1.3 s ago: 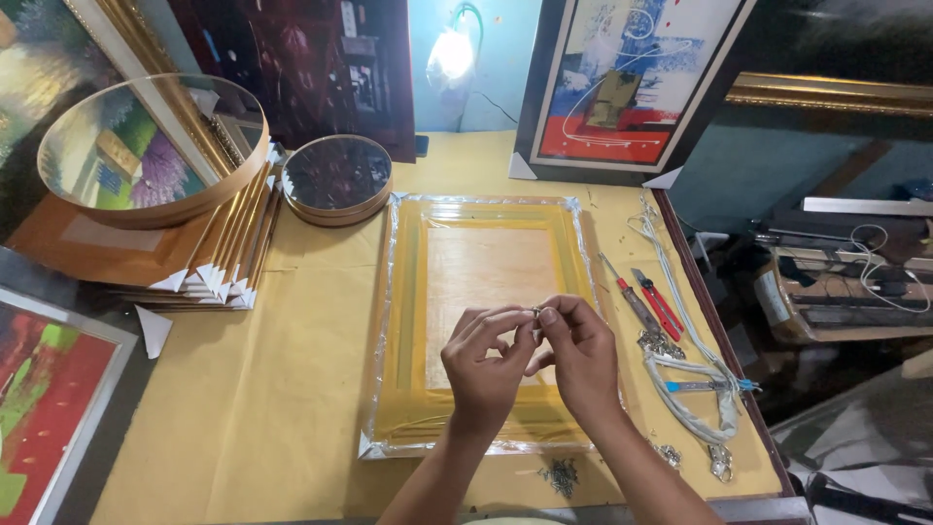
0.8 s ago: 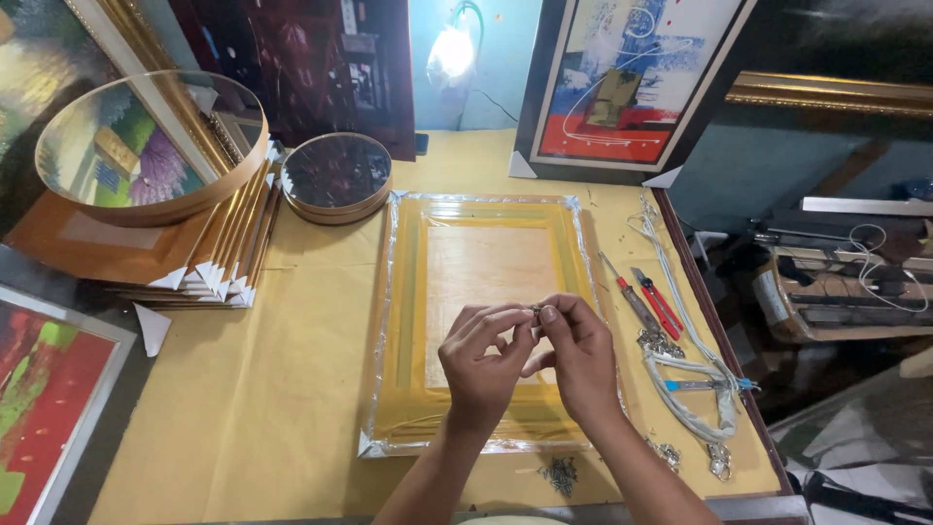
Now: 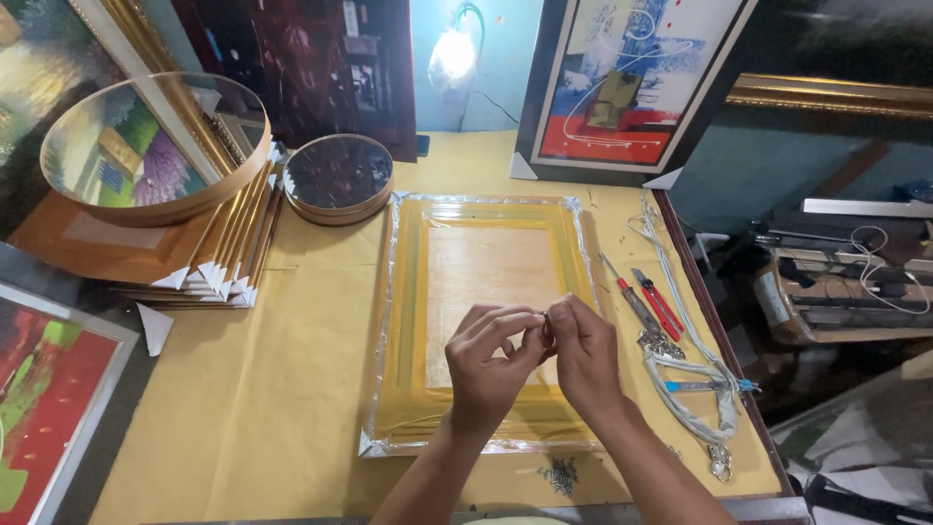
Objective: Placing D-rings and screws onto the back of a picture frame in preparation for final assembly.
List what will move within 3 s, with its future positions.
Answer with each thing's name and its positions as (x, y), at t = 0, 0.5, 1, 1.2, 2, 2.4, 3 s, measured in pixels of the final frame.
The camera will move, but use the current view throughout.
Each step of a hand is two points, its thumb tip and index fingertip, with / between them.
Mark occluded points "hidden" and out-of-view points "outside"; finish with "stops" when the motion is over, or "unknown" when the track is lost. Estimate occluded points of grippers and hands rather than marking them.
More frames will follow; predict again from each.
right hand: (557, 303)/(545, 334) (544, 310)/(535, 329) (557, 302)/(542, 348) (537, 319)/(540, 311) (545, 317)/(549, 307) (557, 306)/(535, 329) (554, 321)/(544, 303)

